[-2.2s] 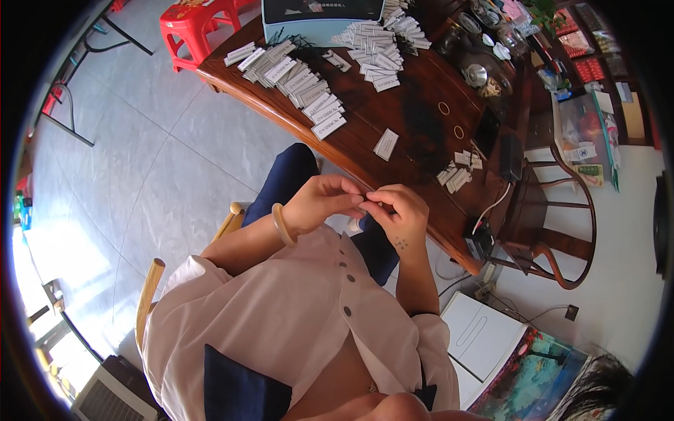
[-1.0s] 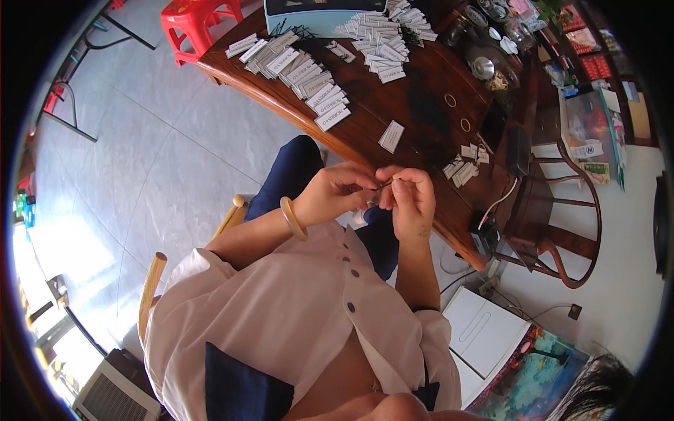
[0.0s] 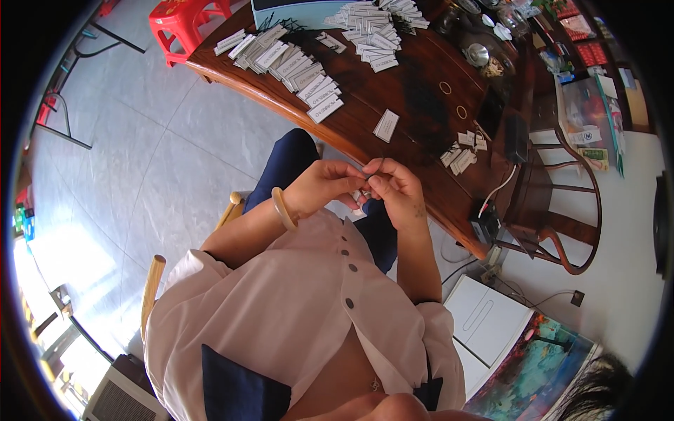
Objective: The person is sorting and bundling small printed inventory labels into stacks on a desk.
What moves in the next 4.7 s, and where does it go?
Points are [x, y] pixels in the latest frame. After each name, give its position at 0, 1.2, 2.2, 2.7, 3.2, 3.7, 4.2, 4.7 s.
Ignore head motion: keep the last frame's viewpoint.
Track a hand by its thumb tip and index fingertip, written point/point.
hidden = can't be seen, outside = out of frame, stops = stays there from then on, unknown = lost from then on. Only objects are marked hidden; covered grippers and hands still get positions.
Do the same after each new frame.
white label with black string: [364, 185] [387, 126] stops
white printed label: [325, 109] [341, 117] [354, 147] [359, 161] [358, 161] [361, 164] [355, 159] [360, 175]
small white printed tag: hidden hidden hidden hidden [463, 161] [450, 171] [446, 170] [363, 177]
left hand: [362, 180]/[368, 183] [353, 115]/[354, 103] [322, 116]/[340, 99] [360, 156]/[366, 158] [359, 159]/[364, 159] [360, 163]/[365, 162] [362, 164]/[366, 157] [367, 184]/[362, 169]
right hand: [374, 176]/[370, 168] [391, 150]/[406, 130] [384, 140]/[402, 110] [430, 162]/[447, 143] [452, 171]/[479, 145] [438, 182]/[466, 158] [426, 183]/[457, 159] [376, 180]/[378, 171]

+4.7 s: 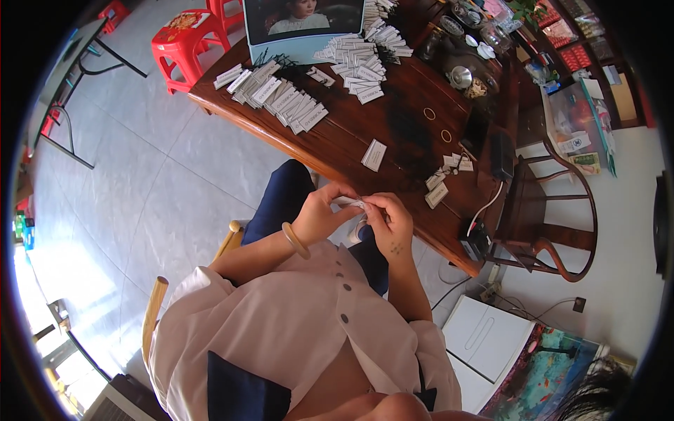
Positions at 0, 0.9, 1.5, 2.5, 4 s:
white printed label: [350, 202] [346, 193] [347, 195] [353, 189] [345, 170]
left hand: [357, 210]/[352, 197] [352, 198]/[359, 201] [351, 199]/[358, 207] [341, 200]/[353, 197] [339, 181]/[344, 179]
right hand: [364, 206]/[366, 198] [342, 220]/[355, 183] [344, 219]/[356, 188] [439, 177]/[438, 171] [356, 200]/[360, 174]

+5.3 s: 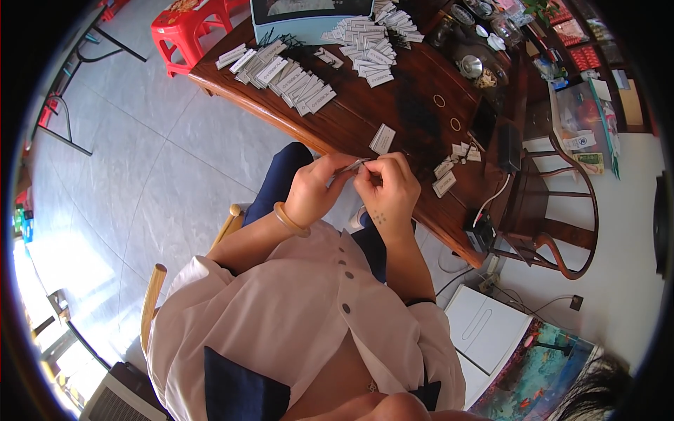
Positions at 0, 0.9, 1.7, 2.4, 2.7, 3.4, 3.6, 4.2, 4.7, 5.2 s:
white printed label: [351, 167] [355, 180] [351, 168] [350, 175] [348, 179] [352, 180] [353, 182] stops
left hand: [349, 173]/[350, 158] [351, 183]/[355, 172] [350, 180]/[351, 162] [354, 180]/[358, 177] [351, 176]/[356, 178] [354, 182]/[356, 181] [355, 186]/[358, 181] [355, 180]/[358, 170] [352, 186]/[358, 178] [351, 183]/[353, 176]
right hand: [363, 166]/[371, 168] [369, 171]/[365, 167] [364, 175]/[360, 171] [365, 180]/[370, 164] [369, 179]/[371, 165] [393, 178]/[390, 160] [380, 173]/[372, 156] [372, 173]/[373, 170] [377, 174]/[370, 174] [378, 178]/[376, 178]

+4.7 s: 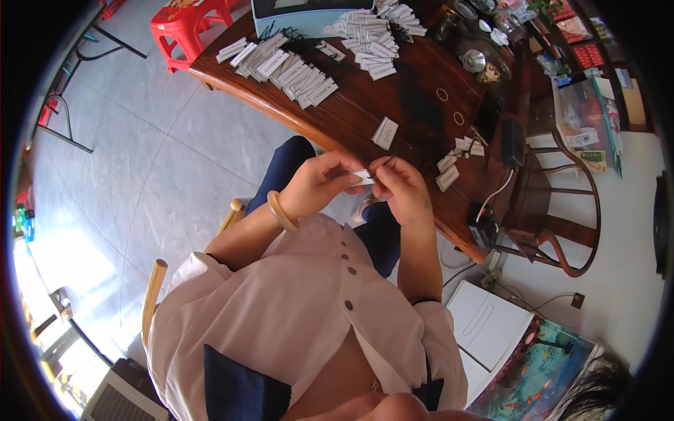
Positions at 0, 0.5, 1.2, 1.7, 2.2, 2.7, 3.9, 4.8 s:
white printed label: [362, 178] [360, 174] [362, 189] [363, 188] [365, 187] [362, 184] [366, 196] [385, 131]
left hand: [355, 179]/[360, 171] [354, 176]/[355, 170] [358, 187]/[364, 174] [354, 174]/[360, 172] [357, 183]/[362, 183] [356, 165]/[365, 166] [360, 189]/[363, 193] [332, 85]/[330, 76]
right hand: [380, 167]/[373, 167] [381, 171]/[379, 172] [367, 183]/[370, 177] [353, 199]/[355, 193] [365, 193]/[378, 182] [371, 180]/[374, 175] [367, 191]/[370, 184] [386, 148]/[397, 118]

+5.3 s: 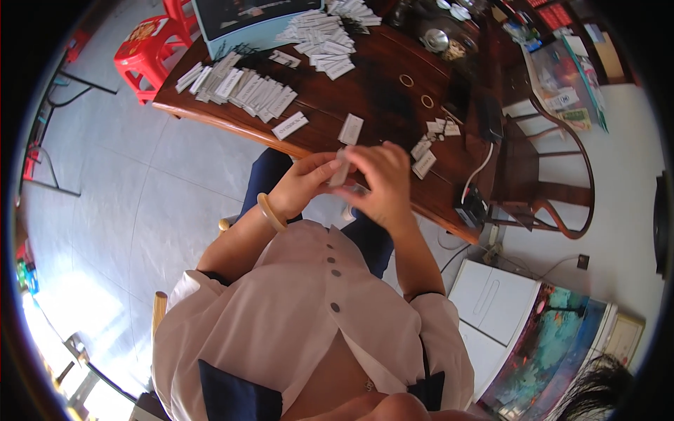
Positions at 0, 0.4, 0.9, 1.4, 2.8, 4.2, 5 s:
white printed label: [340, 168] [340, 183] [326, 172] [338, 179] [331, 170] [346, 180] [316, 152]
small white printed tag: [423, 164] [426, 164] [428, 160] [341, 182] hidden hidden hidden
left hand: [334, 163]/[345, 160] [340, 175]/[345, 179] [330, 169]/[333, 166] [341, 184]/[334, 170] [334, 172]/[346, 176] [335, 191]/[345, 192] [323, 168]/[326, 160]
right hand: [342, 183]/[352, 150] [420, 173]/[440, 152] [419, 169]/[440, 146] [345, 194]/[353, 169] [329, 196]/[337, 159] [383, 164]/[384, 160] [397, 153]/[397, 146]

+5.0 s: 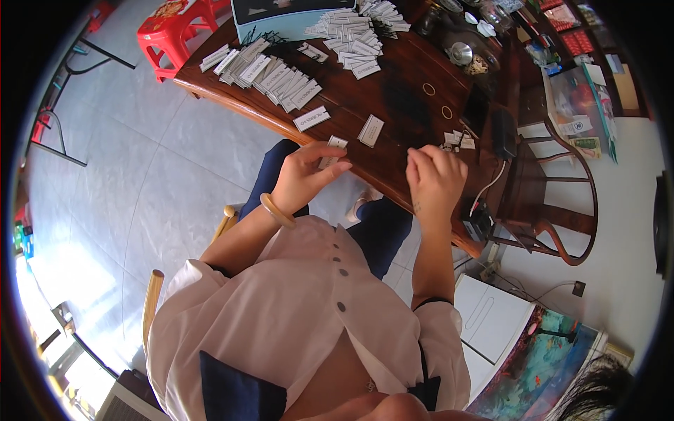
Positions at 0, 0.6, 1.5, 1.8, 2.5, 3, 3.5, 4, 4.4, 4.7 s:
white printed label: [334, 148] [346, 153] [348, 168] [353, 160] [348, 178] [346, 162] [350, 171] [352, 182] stops
left hand: [340, 165]/[343, 157] [345, 168]/[349, 165] [343, 174]/[345, 158] [337, 169]/[345, 158] [344, 179]/[348, 170] [348, 179]/[351, 160] [349, 176]/[353, 170] [352, 184]/[355, 183] [351, 183]/[355, 180] [352, 183]/[357, 176]
right hand: [414, 159]/[415, 152] [349, 179]/[351, 161] [360, 167]/[365, 168] [356, 169]/[362, 166] [364, 169]/[362, 165] [358, 174]/[352, 168] [362, 171]/[368, 158] [364, 174]/[371, 161] [381, 173]/[374, 160] [364, 176]/[362, 168]

